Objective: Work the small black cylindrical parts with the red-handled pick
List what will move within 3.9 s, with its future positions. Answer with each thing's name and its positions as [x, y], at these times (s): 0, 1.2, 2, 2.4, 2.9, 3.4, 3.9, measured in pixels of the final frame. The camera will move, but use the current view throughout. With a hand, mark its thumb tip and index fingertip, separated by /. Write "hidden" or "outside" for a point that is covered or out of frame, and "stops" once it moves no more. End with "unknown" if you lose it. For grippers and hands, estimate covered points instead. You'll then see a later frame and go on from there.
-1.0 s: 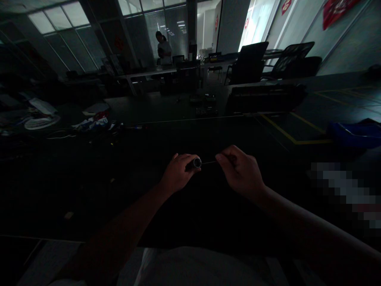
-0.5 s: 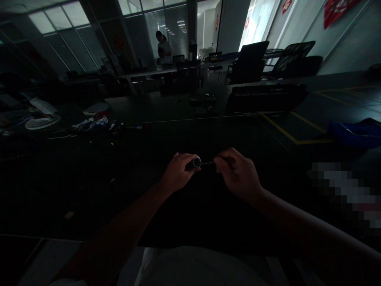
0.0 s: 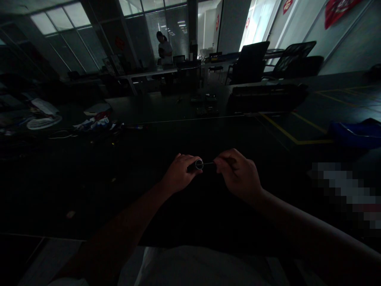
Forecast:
right hand: [216, 159]/[217, 163] [217, 153]/[223, 160] [216, 158]/[219, 164] [218, 157]/[219, 164] [215, 157]/[217, 166] [212, 157]/[211, 167] [211, 160]/[215, 171]

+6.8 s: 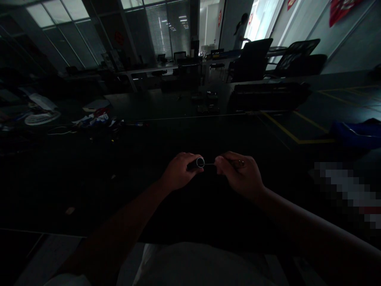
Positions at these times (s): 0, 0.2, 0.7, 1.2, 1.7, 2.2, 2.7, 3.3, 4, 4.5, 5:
red-handled pick: [217, 164] [215, 163] [216, 162] [219, 155] [217, 158] [218, 159] [218, 158] [221, 152] [220, 151] [223, 150] [224, 148]
black cylindrical part with silver rim: [197, 163] [197, 163] [197, 163] [195, 162] [195, 162] [196, 163] [196, 164] [193, 160] [194, 162] [193, 158] [190, 161]
left hand: [202, 169]/[203, 161] [201, 170]/[203, 161] [201, 170]/[203, 159] [200, 167]/[203, 158] [200, 168]/[202, 157] [200, 169]/[202, 159] [200, 169]/[202, 159] [196, 164]/[199, 155] [197, 167]/[200, 157] [196, 162]/[197, 154] [201, 163]/[195, 162]
right hand: [215, 157]/[218, 171] [215, 158]/[218, 170] [214, 156]/[216, 167] [218, 147]/[221, 153] [224, 149]/[214, 158] [221, 151]/[216, 158] [220, 151]/[217, 155] [230, 139]/[226, 145] [225, 146]/[223, 147] [229, 144]/[226, 145] [230, 144]/[227, 144]

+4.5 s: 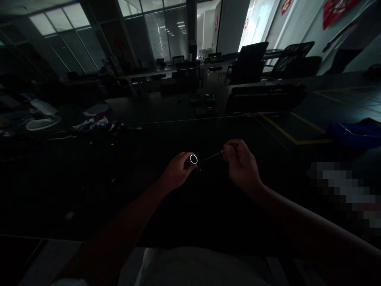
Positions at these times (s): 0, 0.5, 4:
left hand: [195, 165]/[196, 157] [200, 165]/[194, 164] unknown
right hand: [227, 146]/[224, 147] [228, 146]/[225, 146] [220, 150]/[216, 153]

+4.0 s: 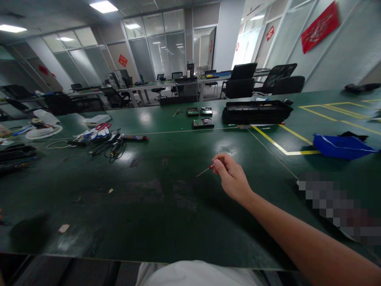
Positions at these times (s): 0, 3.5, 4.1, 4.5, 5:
red-handled pick: [211, 167] [211, 166] [223, 166] [215, 165] [214, 164]
black cylindrical part with silver rim: hidden [44, 178] [198, 169] [195, 173] [194, 172]
right hand: [215, 160]/[212, 163] [213, 160]/[210, 160] [226, 158]/[223, 160] [218, 161]/[216, 160] [215, 160]/[217, 162]

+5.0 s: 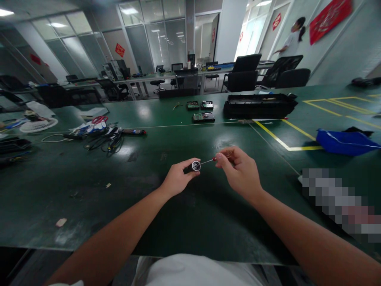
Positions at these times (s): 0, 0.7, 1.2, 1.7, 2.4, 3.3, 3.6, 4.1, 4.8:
right hand: [216, 155]/[217, 157] [215, 157]/[211, 160] [215, 160]/[209, 149] [214, 160]/[213, 157] [222, 150]/[219, 154] [214, 157]/[215, 159] [215, 158]/[214, 157] [216, 159]/[213, 159] [214, 161]/[209, 154]

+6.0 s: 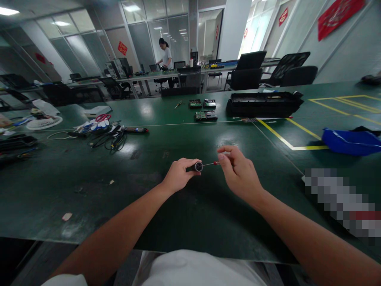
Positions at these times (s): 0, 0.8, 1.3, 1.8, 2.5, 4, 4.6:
right hand: [219, 156]/[217, 153] [218, 156]/[215, 154] [223, 148]/[221, 155] [223, 148]/[221, 154] [220, 150]/[218, 154] [219, 154]/[215, 151] [221, 150]/[219, 153]

